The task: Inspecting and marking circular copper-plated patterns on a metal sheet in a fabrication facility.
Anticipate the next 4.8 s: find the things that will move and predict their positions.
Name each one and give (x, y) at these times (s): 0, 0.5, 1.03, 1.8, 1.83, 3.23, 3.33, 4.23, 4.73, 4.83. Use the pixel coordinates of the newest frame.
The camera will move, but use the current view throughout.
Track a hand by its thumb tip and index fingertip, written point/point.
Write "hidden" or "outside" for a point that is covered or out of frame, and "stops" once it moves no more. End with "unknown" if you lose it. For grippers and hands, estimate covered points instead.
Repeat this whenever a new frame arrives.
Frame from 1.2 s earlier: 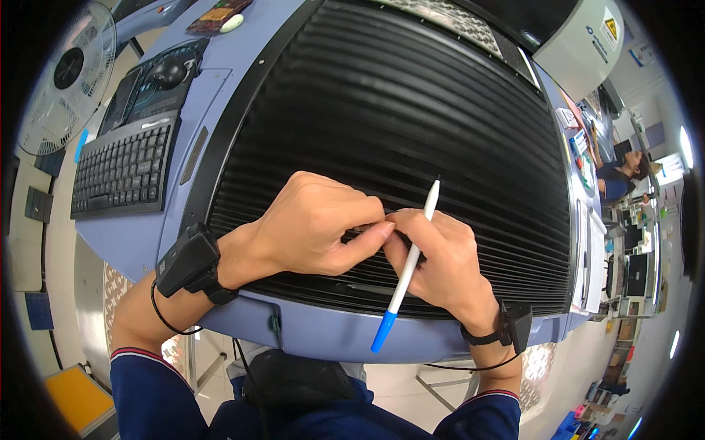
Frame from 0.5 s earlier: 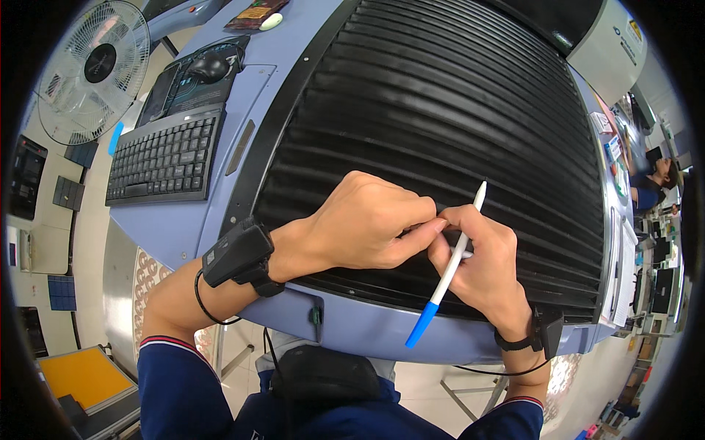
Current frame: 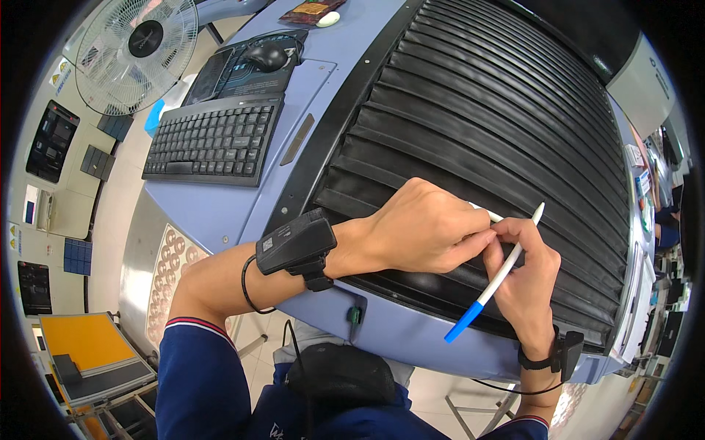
white marker with blue cap: (501, 275) (504, 276) (506, 279) (502, 279) (501, 279) (504, 279) (505, 279) (504, 276) (503, 272) (510, 264)
left hand: (480, 237)/(468, 234) (479, 237)/(475, 234) (479, 244)/(478, 238) (479, 241)/(474, 237) (480, 241)/(474, 237) (477, 232)/(473, 230) (477, 230)/(475, 228) (478, 234)/(480, 230) (481, 231)/(485, 223) (479, 218)/(481, 210)
right hand: (489, 237)/(499, 229) (489, 238)/(501, 230) (494, 242)/(504, 234) (489, 241)/(501, 234) (489, 242)/(500, 234) (490, 240)/(498, 233) (490, 239)/(498, 232) (491, 237)/(501, 229) (497, 230)/(506, 226) (502, 225)/(510, 221)

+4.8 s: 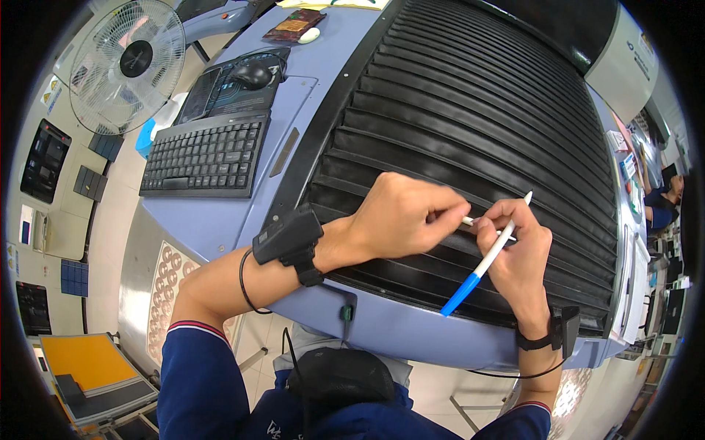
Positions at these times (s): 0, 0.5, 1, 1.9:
white marker with blue cap: (492, 254) (489, 248) (494, 252) (480, 246)
left hand: (458, 213)/(460, 205) (461, 218)/(464, 211) (465, 221)/(456, 221) (463, 222)/(469, 209)

